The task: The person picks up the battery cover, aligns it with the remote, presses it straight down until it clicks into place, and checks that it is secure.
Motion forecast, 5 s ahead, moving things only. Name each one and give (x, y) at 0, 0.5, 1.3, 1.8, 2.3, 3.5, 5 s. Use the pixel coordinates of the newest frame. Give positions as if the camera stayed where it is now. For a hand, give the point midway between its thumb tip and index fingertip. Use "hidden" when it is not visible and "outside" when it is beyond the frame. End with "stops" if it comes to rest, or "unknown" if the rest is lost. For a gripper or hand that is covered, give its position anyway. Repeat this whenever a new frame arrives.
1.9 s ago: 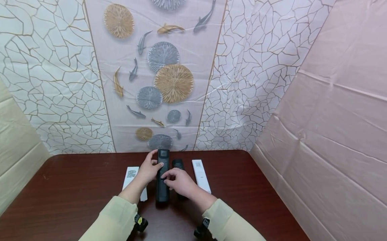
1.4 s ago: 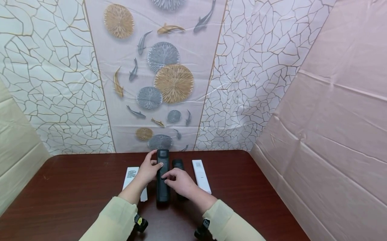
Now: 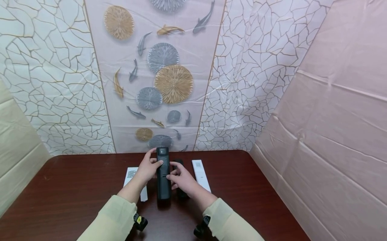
left hand: (164, 153) (163, 153) (162, 155) (162, 160) (162, 165) (164, 165) (143, 168)
right hand: (172, 167) (171, 167) (171, 168) (177, 173) (182, 173) (182, 174) (155, 180)

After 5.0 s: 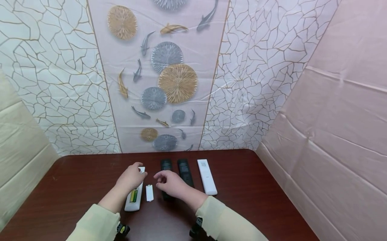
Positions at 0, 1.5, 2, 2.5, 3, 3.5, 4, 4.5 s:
white remote control: (135, 189) (135, 188) (136, 187) (137, 187) (143, 177) (147, 175) stops
white battery cover: (149, 193) (148, 192) (148, 191) (150, 189) (157, 184) (156, 181) (151, 185) (152, 185)
left hand: (149, 168) (141, 175) (140, 173) (139, 171) (144, 161) (147, 158) (150, 158) unknown
right hand: (160, 180) (152, 190) (151, 184) (154, 182) (161, 176) (161, 174) (156, 176) (156, 177)

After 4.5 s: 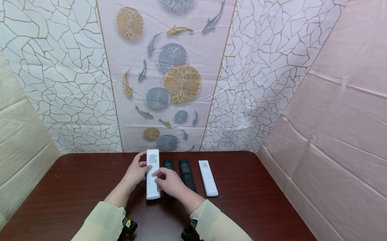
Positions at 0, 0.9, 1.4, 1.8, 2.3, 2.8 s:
right hand: (158, 177) (160, 167) (161, 166) (161, 166) (166, 170) (173, 170)

